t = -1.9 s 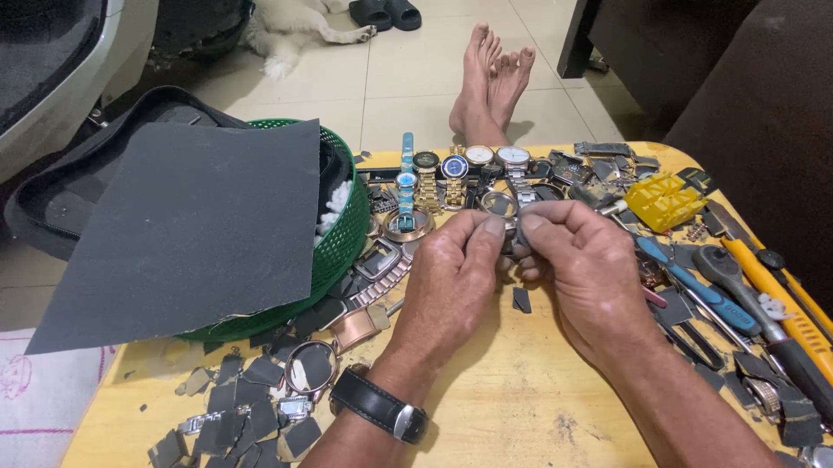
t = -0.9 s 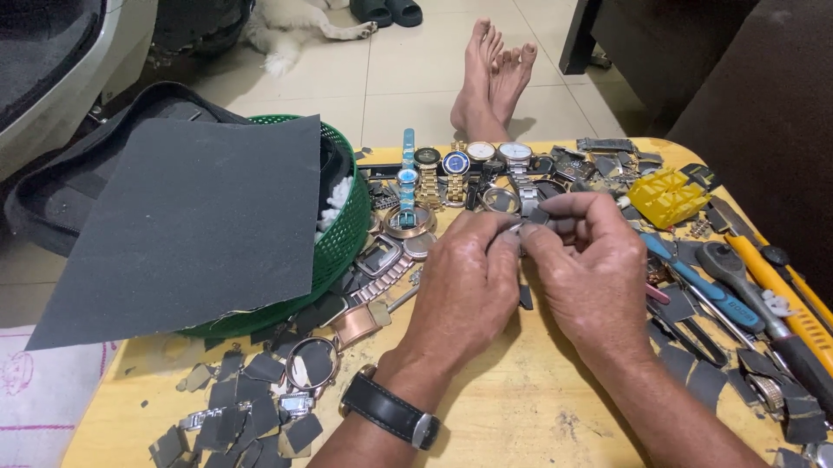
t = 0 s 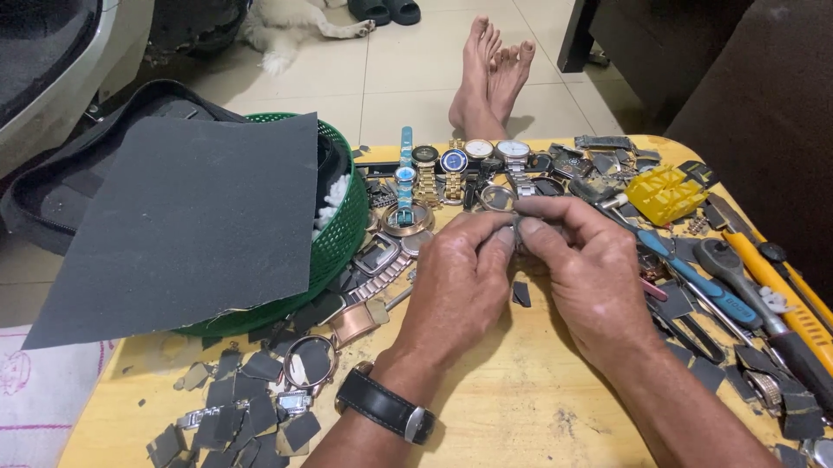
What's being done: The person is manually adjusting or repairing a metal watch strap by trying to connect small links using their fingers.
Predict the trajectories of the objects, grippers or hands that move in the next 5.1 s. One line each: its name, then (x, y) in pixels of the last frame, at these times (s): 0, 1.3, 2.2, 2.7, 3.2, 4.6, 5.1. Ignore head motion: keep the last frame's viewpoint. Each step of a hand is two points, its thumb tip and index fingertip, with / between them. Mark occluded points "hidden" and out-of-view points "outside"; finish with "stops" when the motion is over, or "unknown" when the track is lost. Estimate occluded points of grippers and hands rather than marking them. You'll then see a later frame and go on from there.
small folded gray sandpaper piece: (518, 222) (508, 219) (523, 222) (521, 224) (542, 208) (522, 223) (519, 224)
left hand: (503, 231)/(526, 221) (498, 230)/(514, 226) (505, 243)/(516, 235) (500, 243)/(509, 236) (495, 231)/(506, 223) (507, 245)/(519, 246) (500, 239)/(514, 239)
right hand: (525, 228)/(521, 197) (517, 232)/(503, 223) (534, 230)/(532, 215) (531, 232)/(526, 219) (547, 219)/(546, 197) (530, 229)/(530, 210) (529, 230)/(522, 214)

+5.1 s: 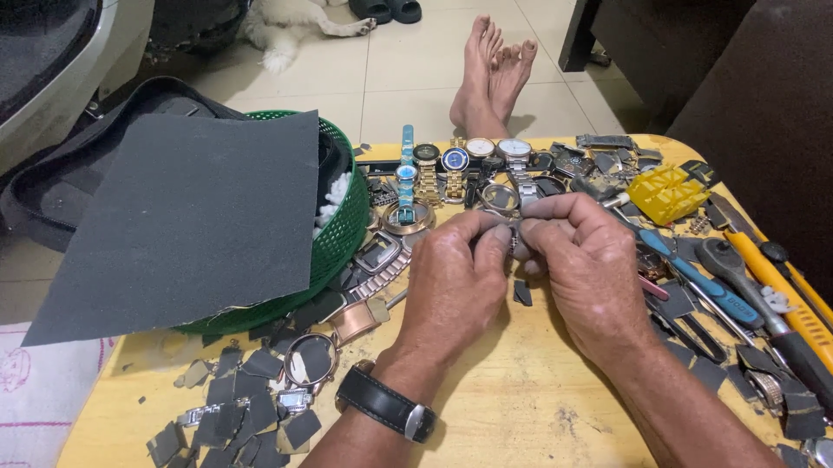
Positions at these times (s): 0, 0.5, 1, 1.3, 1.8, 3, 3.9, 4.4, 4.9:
small metal watch strap link: (514, 233) (515, 228) (512, 226) (514, 226) (511, 227) (494, 209) hidden hidden hidden
small folded gray sandpaper piece: (518, 222) (519, 222) (516, 220) (518, 221) (514, 222) (552, 206) hidden hidden hidden
left hand: (499, 238)/(513, 238) (503, 241)/(520, 246) (504, 241)/(518, 242) (504, 241)/(521, 243) (500, 234)/(517, 230) (486, 219)/(497, 215) (502, 224)/(502, 225) stops
right hand: (528, 228)/(522, 212) (528, 226)/(523, 210) (525, 226)/(523, 208) (528, 226)/(522, 213) (524, 228)/(520, 215) (563, 212)/(560, 197) (552, 191)/(566, 181) (548, 197)/(562, 179) (559, 193)/(563, 191)

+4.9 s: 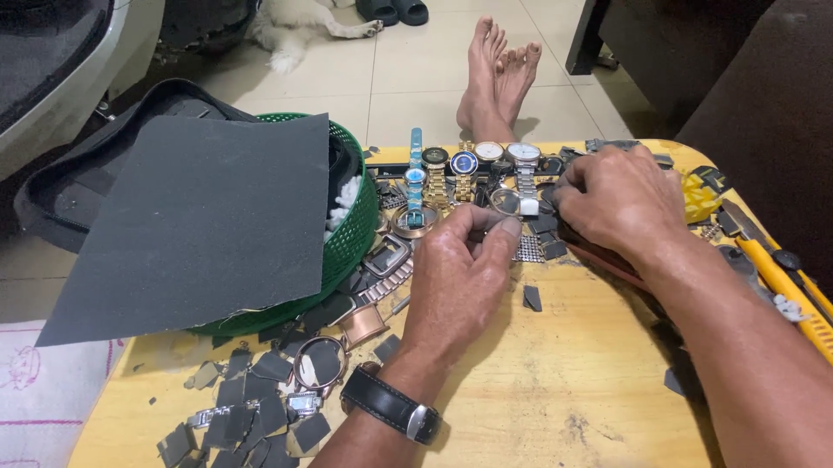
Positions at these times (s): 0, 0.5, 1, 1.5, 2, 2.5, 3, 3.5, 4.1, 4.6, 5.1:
silver square watch with beaded metal band: (527, 248) (527, 248) (527, 248) (514, 254) (612, 199) hidden hidden hidden hidden hidden hidden
left hand: (512, 231)/(514, 231) (511, 229)/(511, 229) (458, 211)/(455, 191) (452, 210)/(437, 161) (464, 222)/(463, 169) (471, 225)/(478, 186) (465, 230)/(481, 188) (528, 264)/(525, 235) (518, 266)/(518, 262) stops
right hand: (567, 197)/(570, 195) (571, 196)/(571, 200) (515, 261)/(525, 227) (549, 252)/(549, 243) (635, 187)/(634, 169) (561, 211)/(546, 194) (558, 218)/(552, 209) (573, 221)/(559, 236) (574, 199)/(574, 216) (554, 259)/(561, 245) (561, 263)/(566, 256)

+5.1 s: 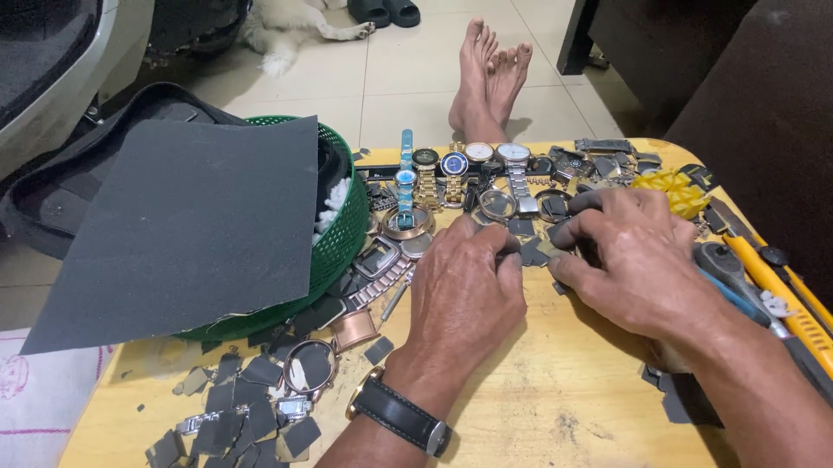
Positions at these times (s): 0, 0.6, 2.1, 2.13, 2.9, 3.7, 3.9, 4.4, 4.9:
small worn sandpaper scrap: hidden hidden (543, 236) (529, 248) (578, 243) hidden hidden hidden hidden
left hand: (508, 263)/(511, 262) (509, 264)/(512, 264) (501, 247)/(507, 238) (501, 247)/(506, 239) (532, 270)/(531, 258) (504, 263)/(505, 261) (502, 268)/(518, 239) (517, 264)/(512, 275) (496, 247)/(497, 245)
right hand: (554, 264)/(560, 257) (549, 266)/(553, 266) (540, 254)/(536, 223) (541, 260)/(537, 230) (593, 238)/(590, 216) (550, 273)/(548, 255) (559, 284)/(549, 252) (577, 242)/(577, 246) (541, 280)/(541, 274)

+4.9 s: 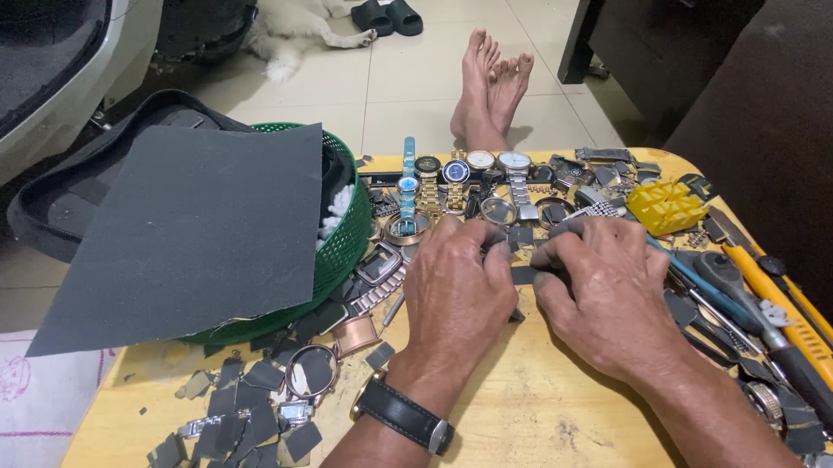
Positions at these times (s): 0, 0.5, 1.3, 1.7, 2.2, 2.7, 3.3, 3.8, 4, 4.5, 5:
small sandpaper piece with tan backing: hidden hidden hidden hidden (550, 231) (545, 240) (541, 251) (547, 250) (551, 237) (539, 240) (534, 241)
dark sandpaper strip: (526, 276) (556, 223) hidden hidden hidden hidden hidden hidden hidden hidden hidden
left hand: (496, 250)/(497, 249) (517, 230)/(508, 231) (493, 228)/(492, 242) (509, 239)/(509, 247) (520, 244)/(523, 243) (518, 256)/(526, 272) (513, 238)/(514, 280) (517, 259)/(533, 229) (521, 258)/(529, 233) (522, 258)/(525, 237) (520, 254)/(530, 249)
right hand: (540, 283)/(540, 278) (582, 245)/(584, 229) (568, 284)/(542, 250) (565, 267)/(558, 222) (559, 257)/(556, 233) (553, 264)/(547, 239) (564, 251)/(552, 242) (560, 256)/(548, 229) (563, 253)/(562, 231) (546, 253)/(558, 224) (544, 259)/(531, 239)

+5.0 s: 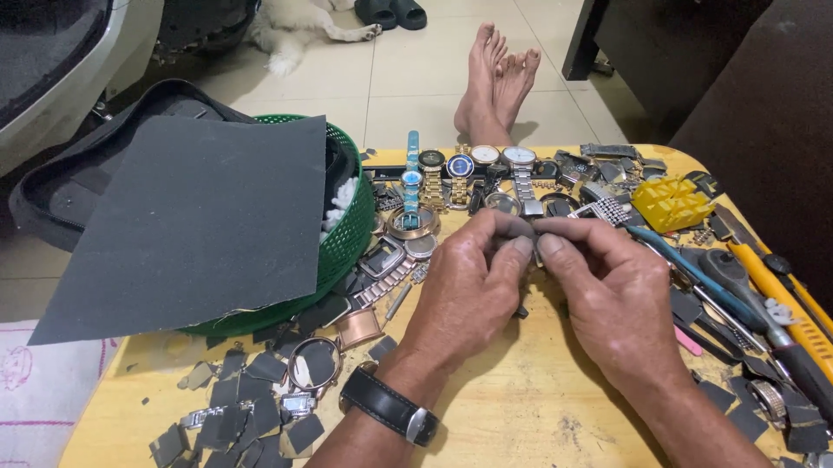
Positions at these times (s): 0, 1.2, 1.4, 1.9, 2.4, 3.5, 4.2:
small metal watch strap link: (536, 247) (537, 244) (537, 247) (531, 242) (537, 248) (530, 246) (523, 234)
left hand: (525, 249)/(535, 245) (527, 255)/(536, 257) (528, 257)/(537, 265) (521, 260)/(535, 248) (522, 260)/(519, 222) stops
right hand: (549, 255)/(536, 234) (553, 243)/(559, 226) (553, 241)/(563, 223) (538, 253)/(546, 230) (553, 242)/(562, 224) (551, 241)/(552, 224) (541, 237)/(542, 260)

